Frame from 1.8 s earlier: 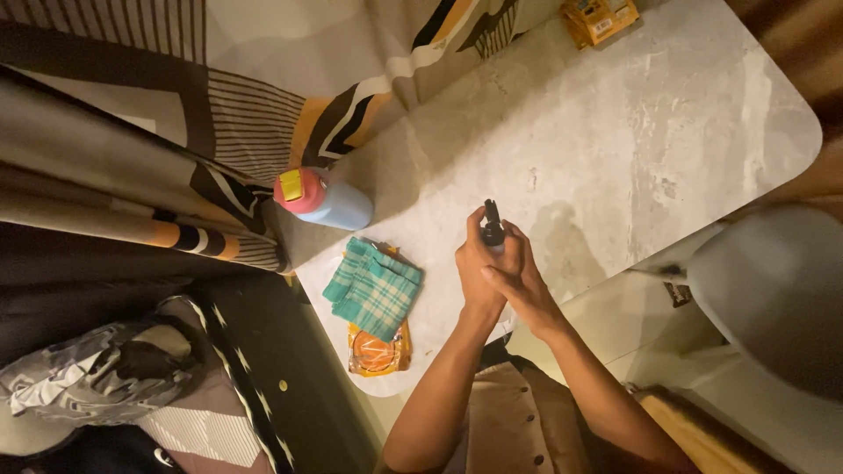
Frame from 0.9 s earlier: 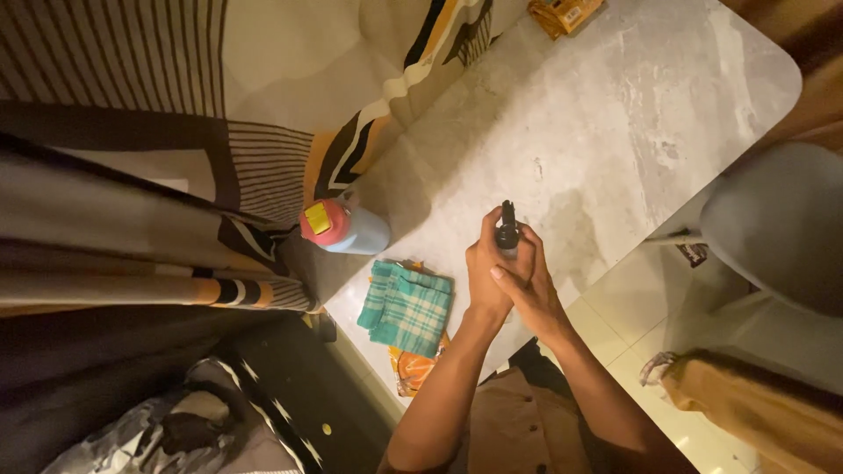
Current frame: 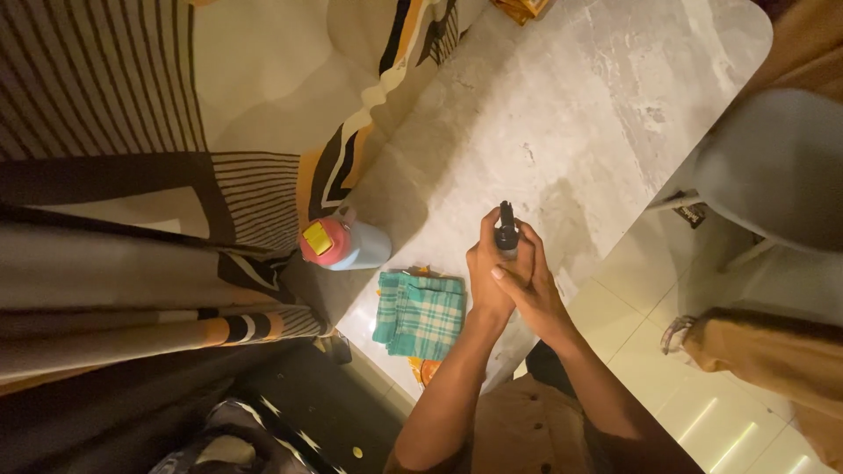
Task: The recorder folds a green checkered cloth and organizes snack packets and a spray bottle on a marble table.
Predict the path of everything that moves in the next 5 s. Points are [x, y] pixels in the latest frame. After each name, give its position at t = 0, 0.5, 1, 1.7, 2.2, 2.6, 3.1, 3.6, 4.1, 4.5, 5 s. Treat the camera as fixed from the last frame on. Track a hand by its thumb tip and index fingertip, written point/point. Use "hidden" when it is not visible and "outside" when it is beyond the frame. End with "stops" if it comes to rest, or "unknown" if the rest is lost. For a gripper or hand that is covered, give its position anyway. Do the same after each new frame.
clear spray bottle with black nozzle: [507, 245] [513, 256] [525, 257] [559, 253] [576, 256] [579, 256] [572, 258] [553, 265] [552, 276] [559, 278] [588, 282]
left hand: [524, 238]/[503, 212] [530, 249]/[509, 222] [543, 251]/[519, 222] [580, 245]/[551, 221] [594, 245]/[565, 226] [596, 248]/[563, 224] [591, 249]/[566, 225] [574, 259]/[549, 232] [573, 272]/[551, 245] [579, 274]/[558, 244] [607, 277]/[581, 246]
right hand: [495, 269]/[517, 221] [500, 280]/[525, 233] [514, 285]/[534, 233] [555, 283]/[570, 232] [581, 286]/[575, 230] [583, 289]/[578, 232] [571, 286]/[574, 232] [546, 291]/[562, 241] [543, 300]/[563, 255] [549, 302]/[568, 255] [582, 308]/[591, 258]

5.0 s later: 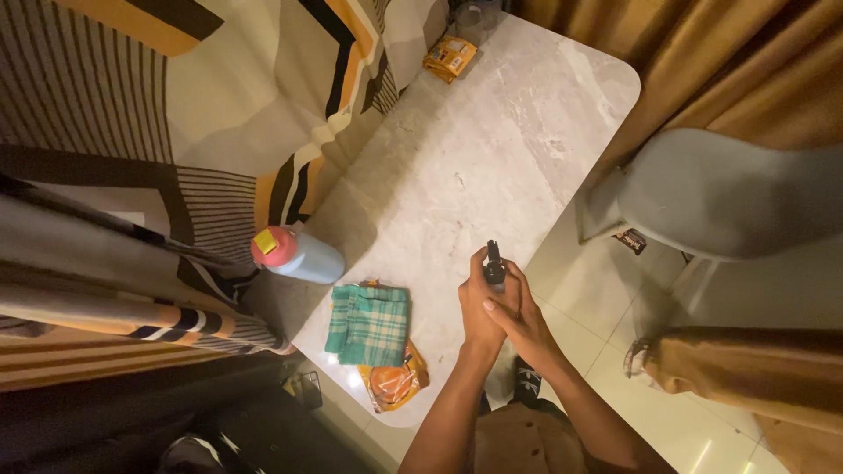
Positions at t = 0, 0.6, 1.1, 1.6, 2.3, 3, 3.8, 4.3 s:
clear spray bottle with black nozzle: [495, 280] [530, 270] [551, 282] [537, 295] [516, 283] [510, 289] [541, 290] [562, 293]
left hand: [509, 273]/[489, 251] [544, 262]/[521, 240] [566, 284]/[540, 228] [565, 298]/[541, 252] [541, 293]/[502, 240] [534, 295]/[507, 249] [568, 295]/[534, 252] [592, 295]/[547, 254]
right hand: [487, 301]/[500, 261] [527, 292]/[538, 250] [581, 267]/[556, 239] [520, 334]/[545, 261] [504, 284]/[515, 253] [496, 287]/[505, 262] [527, 293]/[531, 264] [551, 300]/[551, 263]

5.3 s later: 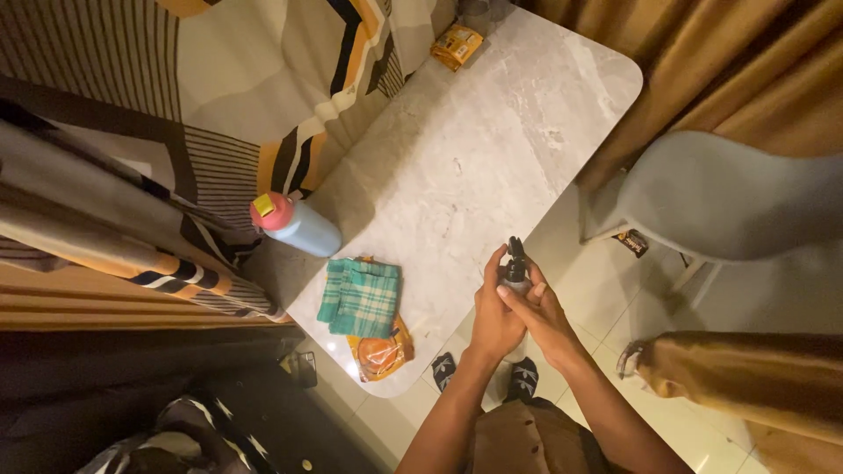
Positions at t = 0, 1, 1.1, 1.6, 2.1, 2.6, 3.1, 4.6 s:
clear spray bottle with black nozzle: [516, 283] [462, 290] [458, 290] [451, 285] [467, 272] [489, 261] [490, 260] [426, 263]
left hand: [543, 286]/[505, 246] [482, 296]/[458, 251] [478, 297]/[453, 250] [470, 289]/[447, 246] [488, 273]/[459, 234] [513, 259]/[479, 226] [513, 257]/[480, 227] [441, 264]/[416, 227]
right hand: [503, 289]/[511, 257] [447, 292]/[463, 261] [443, 292]/[459, 262] [437, 288]/[454, 256] [454, 277]/[466, 245] [476, 270]/[483, 234] [478, 268]/[484, 235] [413, 268]/[433, 235]

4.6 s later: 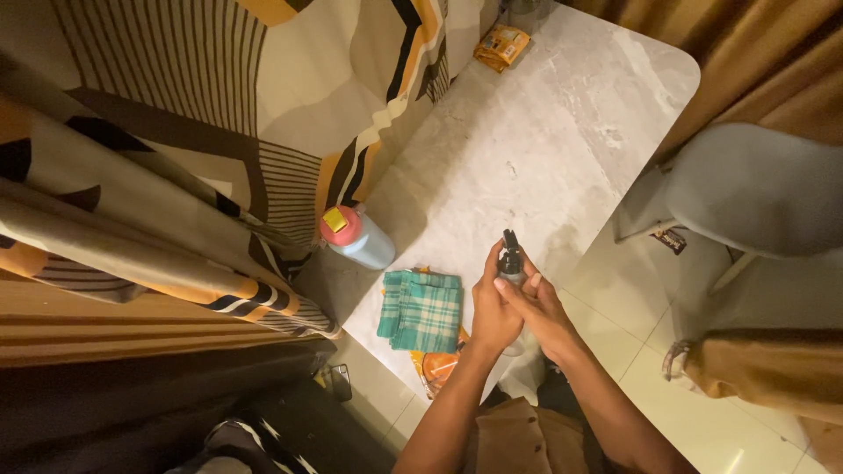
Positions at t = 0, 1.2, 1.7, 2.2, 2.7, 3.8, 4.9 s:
clear spray bottle with black nozzle: [512, 276] [544, 259] [542, 256] [517, 257] [485, 257] [486, 257] [537, 237]
left hand: [536, 277]/[502, 239] [568, 249]/[525, 229] [567, 244]/[523, 227] [541, 250]/[501, 228] [507, 250]/[469, 227] [508, 251]/[467, 228] [563, 224]/[504, 210]
right hand: [500, 282]/[511, 245] [535, 266]/[527, 235] [534, 264]/[519, 240] [508, 264]/[501, 235] [476, 263]/[478, 233] [476, 262]/[479, 238] [534, 244]/[514, 222]

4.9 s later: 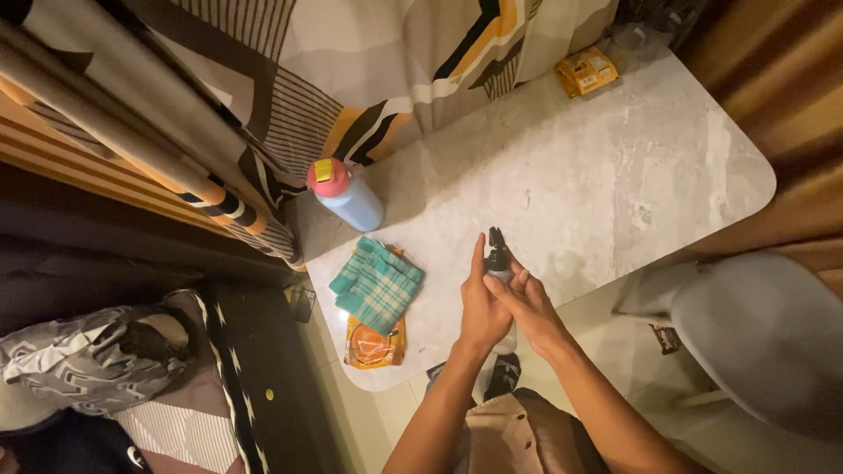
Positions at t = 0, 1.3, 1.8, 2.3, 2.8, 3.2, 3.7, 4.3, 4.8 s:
clear spray bottle with black nozzle: [499, 274] [447, 265] [454, 273] [463, 294] [441, 292] [409, 297] [399, 306] [397, 320] [414, 344]
left hand: [526, 275]/[483, 233] [467, 269]/[447, 229] [473, 279]/[450, 235] [486, 298]/[461, 255] [459, 302]/[444, 255] [424, 308]/[417, 261] [409, 321]/[400, 266] [414, 338]/[409, 287] [426, 367]/[420, 308]
right hand: [489, 279]/[494, 247] [435, 268]/[452, 242] [443, 274]/[459, 250] [453, 295]/[468, 268] [430, 293]/[451, 266] [399, 298]/[425, 273] [390, 306]/[420, 283] [384, 320]/[417, 295] [405, 344]/[436, 318]

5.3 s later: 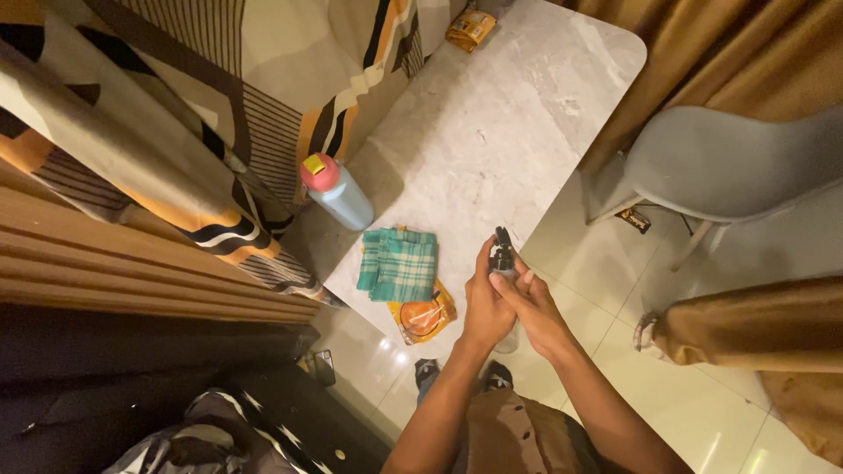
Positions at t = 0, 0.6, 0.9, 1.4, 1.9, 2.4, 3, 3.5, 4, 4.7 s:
clear spray bottle with black nozzle: [504, 273] [480, 267] [469, 273] [464, 276] [467, 279] [491, 288] [523, 292] [514, 270] [480, 251] [462, 248]
left hand: [530, 275]/[495, 236] [502, 274]/[480, 233] [489, 281]/[472, 243] [485, 285]/[474, 245] [488, 291]/[476, 249] [516, 299]/[495, 258] [547, 300]/[523, 257] [536, 276]/[519, 242] [498, 259]/[489, 222] [479, 253]/[470, 218]
right hand: [495, 277]/[501, 247] [471, 269]/[483, 242] [459, 274]/[476, 248] [454, 276]/[475, 253] [457, 279]/[476, 256] [483, 293]/[496, 264] [512, 292]/[526, 263] [507, 264]/[522, 247] [472, 246]/[489, 231] [453, 245]/[470, 228]

